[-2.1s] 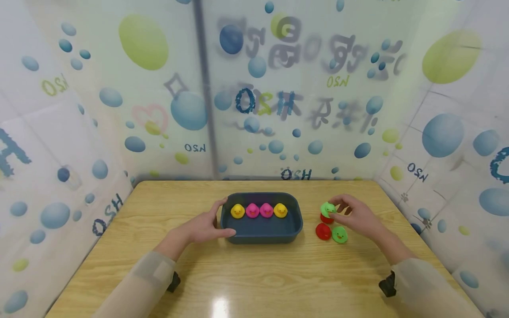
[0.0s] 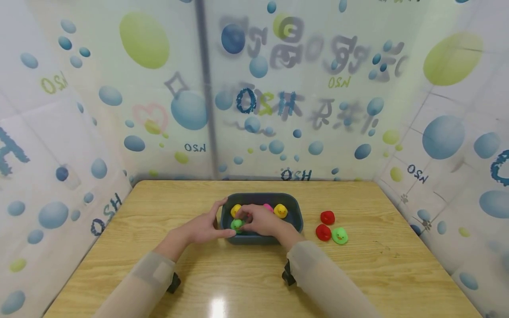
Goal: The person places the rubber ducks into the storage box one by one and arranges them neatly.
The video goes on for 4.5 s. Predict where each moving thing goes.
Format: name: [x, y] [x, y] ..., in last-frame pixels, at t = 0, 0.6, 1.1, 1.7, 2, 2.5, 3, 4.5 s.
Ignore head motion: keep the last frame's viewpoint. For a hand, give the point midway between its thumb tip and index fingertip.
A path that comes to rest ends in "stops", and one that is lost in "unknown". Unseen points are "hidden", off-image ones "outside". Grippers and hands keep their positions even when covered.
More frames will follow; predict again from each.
right hand: [234, 225] [233, 224] [242, 220] [280, 217] [298, 217] [327, 224] [335, 235] [334, 231]

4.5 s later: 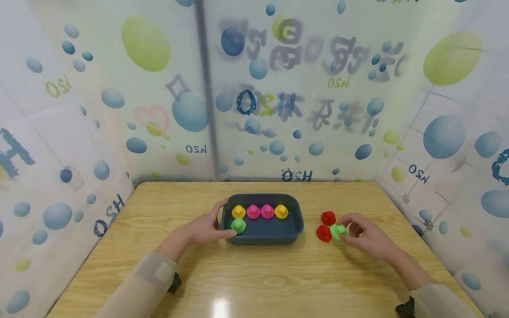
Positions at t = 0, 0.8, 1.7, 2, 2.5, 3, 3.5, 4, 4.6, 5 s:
green rubber duck: [338, 231] [301, 219] [264, 221] [257, 222] [257, 226] stops
right hand: [334, 231] [298, 220] [259, 222] [252, 222] [252, 226] [252, 226] [251, 225] [251, 226] [256, 217] [279, 208]

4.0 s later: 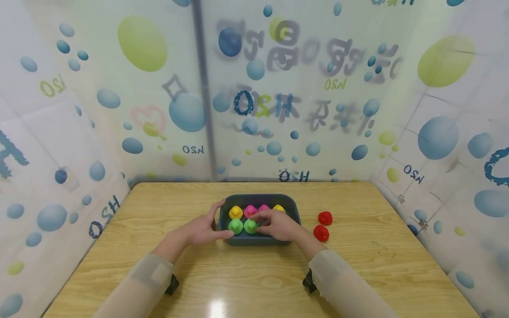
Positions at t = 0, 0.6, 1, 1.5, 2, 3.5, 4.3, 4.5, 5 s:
red rubber duck: [321, 233] [321, 233] [321, 233] [321, 233] [321, 233] [325, 238] [304, 221] [297, 219] [282, 216]
right hand: [249, 226] [254, 217] [276, 209] [305, 217] [318, 234] [320, 238] [301, 222] [294, 221] [279, 217]

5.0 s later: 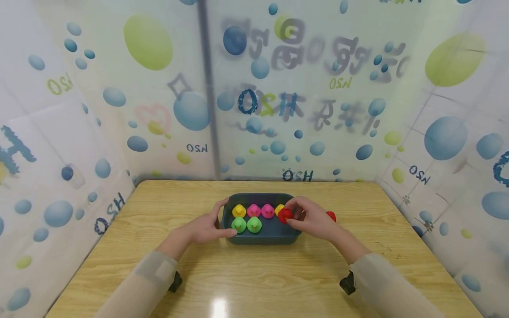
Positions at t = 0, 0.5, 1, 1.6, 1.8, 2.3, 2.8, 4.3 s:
red rubber duck: [285, 216] [273, 217] [271, 223] stops
right hand: [282, 216] [270, 217] [267, 223] [266, 224] [266, 224] [265, 224] [266, 224] [329, 204]

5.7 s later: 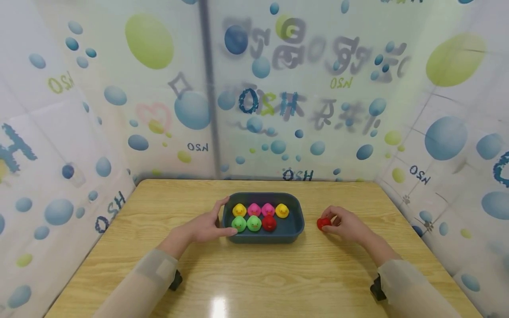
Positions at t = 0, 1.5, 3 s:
red rubber duck: [324, 223] [294, 214] [283, 224]
right hand: [319, 225] [291, 215] [279, 224]

